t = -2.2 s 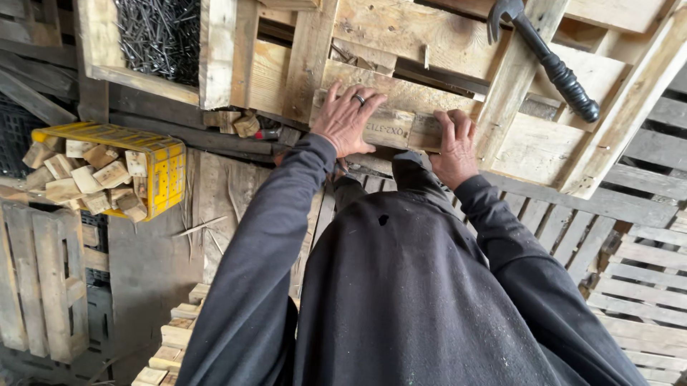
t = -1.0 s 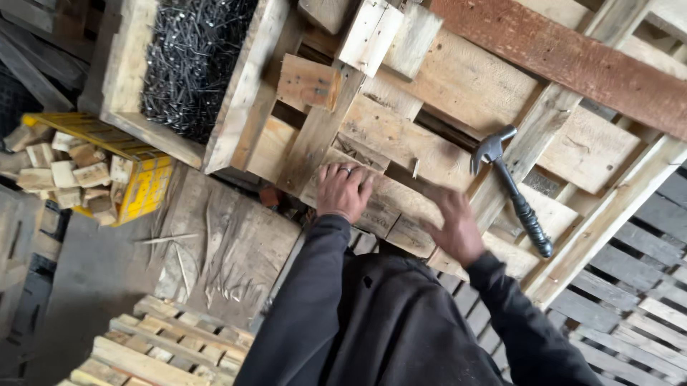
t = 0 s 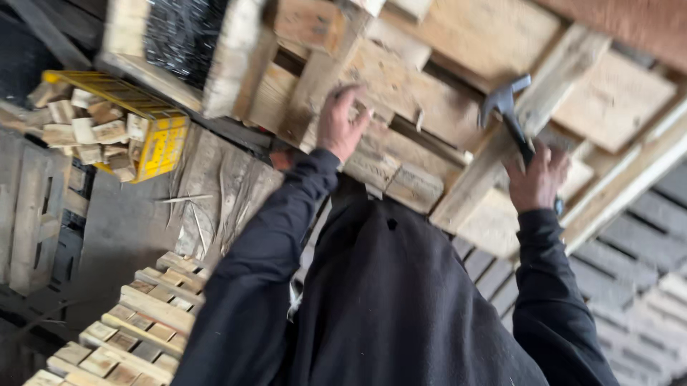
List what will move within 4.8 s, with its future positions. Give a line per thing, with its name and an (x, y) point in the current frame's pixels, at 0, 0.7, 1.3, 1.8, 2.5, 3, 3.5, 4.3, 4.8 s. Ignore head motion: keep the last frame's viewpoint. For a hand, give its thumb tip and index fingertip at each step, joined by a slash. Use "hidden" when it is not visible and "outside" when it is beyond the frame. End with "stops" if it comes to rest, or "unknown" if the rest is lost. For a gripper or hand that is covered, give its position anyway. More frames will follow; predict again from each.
black claw hammer: (517, 134) (515, 151) (515, 151) (515, 130) (454, 190) (401, 208) (384, 185) (450, 312) (372, 183)
wooden block with stamped code: (370, 166) (414, 198) (430, 206) (422, 201) stops
worn stamped wooden block: (414, 188) (490, 237) (510, 255) stops
reddish-brown wooden block: (308, 24) (308, 24) (308, 24) (315, 26) (303, 116) (347, 140) (355, 137) (349, 135) (345, 136)
left hand: (371, 113)/(364, 90) (393, 205)/(420, 174) (425, 217)/(445, 156) (299, 48)/outside (290, 136)/(290, 110) (347, 167)/(307, 125) (357, 164)/(321, 123) stops
right hand: (501, 157)/(530, 135) (469, 252)/(505, 227) (489, 267)/(536, 235) (503, 177)/(538, 153) (425, 225)/(427, 217) (384, 251)/(382, 242) (384, 222)/(387, 224) (426, 325)/(417, 270) (376, 212)/(376, 218)

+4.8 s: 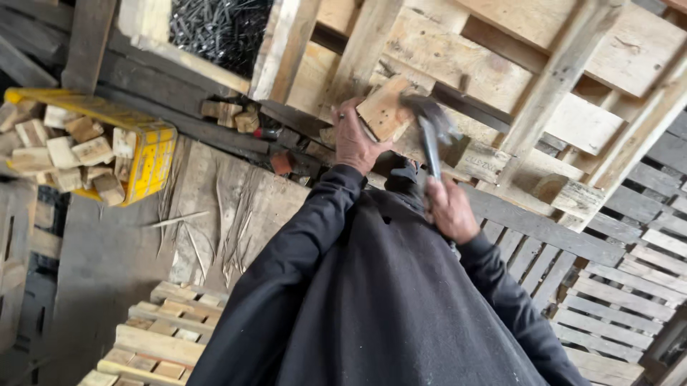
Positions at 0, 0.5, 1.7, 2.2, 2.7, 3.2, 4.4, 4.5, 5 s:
black claw hammer: (430, 148) (527, 188) (428, 160) (455, 174) (472, 172) (529, 190) (433, 166) (452, 162) (570, 199)
reddish-brown wooden block: (388, 108) (393, 107) (376, 108) (380, 122) (382, 124) (383, 124) (388, 125) (388, 122) (394, 116)
left hand: (394, 139)/(363, 99) (395, 135)/(363, 97) (392, 147)/(343, 97) (386, 153)/(378, 97) (384, 152)/(375, 100) (383, 152)/(376, 100) (387, 153)/(381, 97) (386, 153)/(381, 95) (395, 143)/(378, 96)
right hand: (439, 175)/(433, 185) (465, 191)/(452, 184) (428, 182)/(426, 191) (443, 205)/(434, 213) (449, 206)/(438, 210) (462, 211)/(457, 210) (430, 195)/(427, 195) (439, 192)/(433, 199) (531, 247)/(500, 219)

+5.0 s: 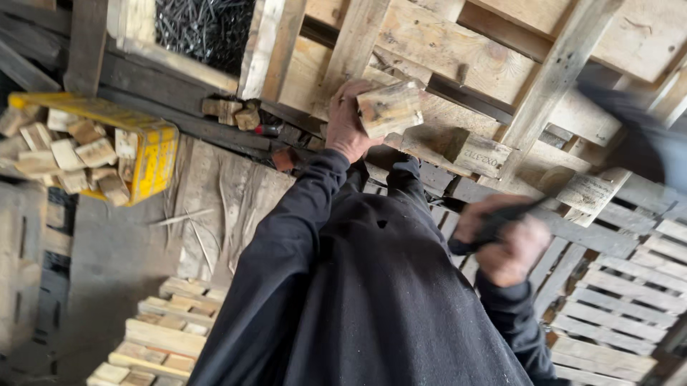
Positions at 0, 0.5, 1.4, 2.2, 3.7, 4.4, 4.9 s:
black claw hammer: (564, 191) (505, 121) (440, 150) (473, 151) (427, 158) (624, 305) (643, 282)
reddish-brown wooden block: (389, 108) (398, 101) (403, 102) outside hidden hidden (326, 7)
whitish wooden block with tan sides: hidden hidden hidden outside (363, 125) (381, 126) (382, 124)
left hand: (391, 136)/(372, 88) (399, 131)/(373, 80) (401, 125)/(376, 81) (387, 13)/outside (370, 157)/(333, 122) (382, 153)/(350, 122) (382, 152)/(350, 121)
right hand: (527, 241)/(495, 212) (502, 169)/(485, 176) (445, 184)/(445, 185) (472, 179)/(465, 191) (421, 186)/(423, 194) (572, 265)/(537, 245) (576, 264)/(542, 217)

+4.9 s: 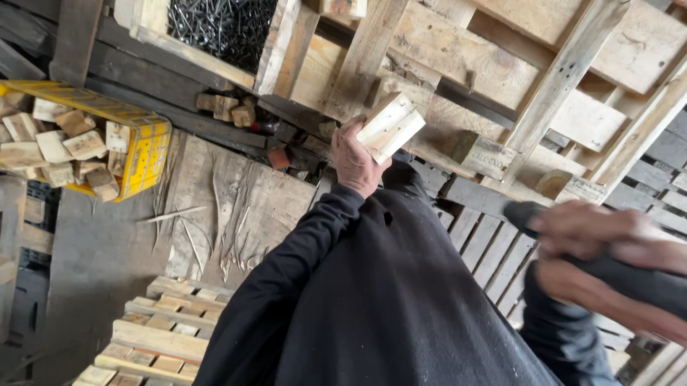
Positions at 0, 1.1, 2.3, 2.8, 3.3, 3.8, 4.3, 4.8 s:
black claw hammer: (644, 284) (600, 213) (464, 170) (452, 160) (448, 180) (452, 194) (458, 187) (458, 182)
whitish wooden block with tan sides: (391, 128) (393, 125) (361, 77) (379, 99) (414, 112) (412, 96) (385, 108) (379, 136)
left hand: (389, 154)/(362, 123) (395, 154)/(365, 121) (349, 88)/(318, 85) (389, 126)/(340, 117) (396, 158)/(404, 113) (393, 123)/(399, 59) (377, 114)/(370, 104) (382, 159)/(359, 122)
right hand: (581, 266)/(549, 222) (511, 199)/(491, 185) (461, 201)/(457, 213) (450, 194)/(448, 205) (438, 211)/(434, 219) (438, 223)/(433, 232) (445, 217)/(437, 225) (446, 213)/(440, 220)

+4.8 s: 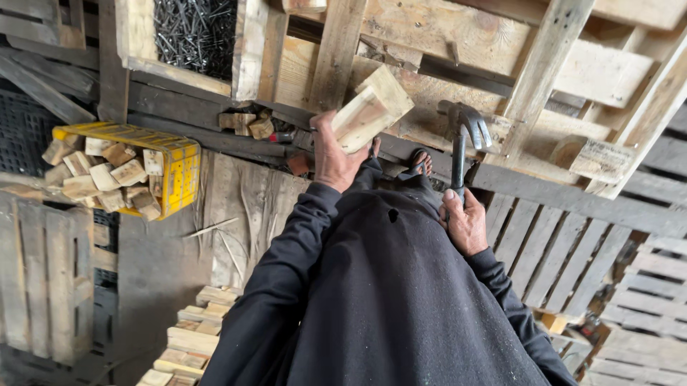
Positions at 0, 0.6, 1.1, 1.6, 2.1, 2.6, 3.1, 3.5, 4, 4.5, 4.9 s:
black claw hammer: (459, 155) (577, 169) (630, 187) (507, 126) (442, 131) (449, 126) (539, 188) (650, 298) outside outside outside
whitish wooden block with tan sides: (362, 118) (386, 101) (387, 100) (363, 89) (387, 91) (397, 86) (411, 82) (412, 80) (414, 74) (416, 72) (418, 66)
left hand: (371, 142)/(338, 106) (384, 135)/(353, 99) (384, 134)/(354, 98) (344, 101)/(350, 92) (333, 83)/(372, 101) (405, 120)/(365, 82) (410, 122)/(369, 72) (411, 117)/(371, 78) (412, 116)/(371, 77) (413, 111)/(374, 76) (421, 107)/(373, 67)
right hand: (449, 191)/(446, 200) (493, 178)/(488, 177) (522, 172)/(513, 169) (497, 167)/(493, 175) (450, 169)/(456, 174) (456, 168)/(455, 174) (474, 182)/(466, 180) (542, 244)/(540, 197) (566, 228)/(549, 181) (643, 259)/(618, 181) (669, 199)/(607, 154)

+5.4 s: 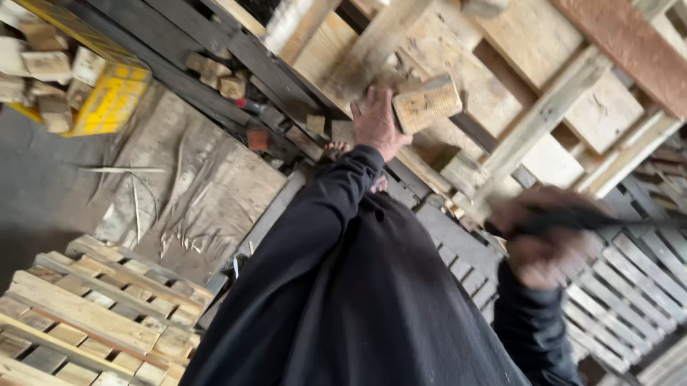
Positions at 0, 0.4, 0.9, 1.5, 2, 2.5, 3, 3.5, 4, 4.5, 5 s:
black claw hammer: (606, 223) (487, 147) (471, 125) (607, 149) (549, 136) (503, 141) (445, 165) (487, 160) (443, 223) (463, 244) (442, 248)
pale square wooden block: (406, 84) (406, 84) (406, 84) (406, 84) (406, 84) (406, 84) (406, 84) (406, 84) (406, 84) (416, 130) (394, 114)
whitish wooden block with tan sides: (427, 104) (429, 103) (430, 99) (433, 102) (432, 102) (431, 103) (427, 103) (430, 105) (447, 53) stops
left hand: (411, 138)/(389, 91) (414, 140)/(393, 89) (414, 134)/(391, 84) (416, 134)/(394, 89) (420, 136)/(393, 86) (420, 137)/(393, 88) (418, 140)/(389, 90) (411, 139)/(400, 93) (415, 71)/(439, 24) (373, 148)/(415, 120) (458, 72)/outside
right hand: (514, 227)/(513, 211) (480, 191)/(470, 198) (469, 178)/(466, 185) (522, 209)/(518, 205) (524, 193)/(501, 194) (480, 190)/(472, 199) (438, 203)/(433, 205) (468, 194)/(454, 200) (427, 247)/(412, 255) (445, 267)/(428, 273) (429, 267)/(419, 279)

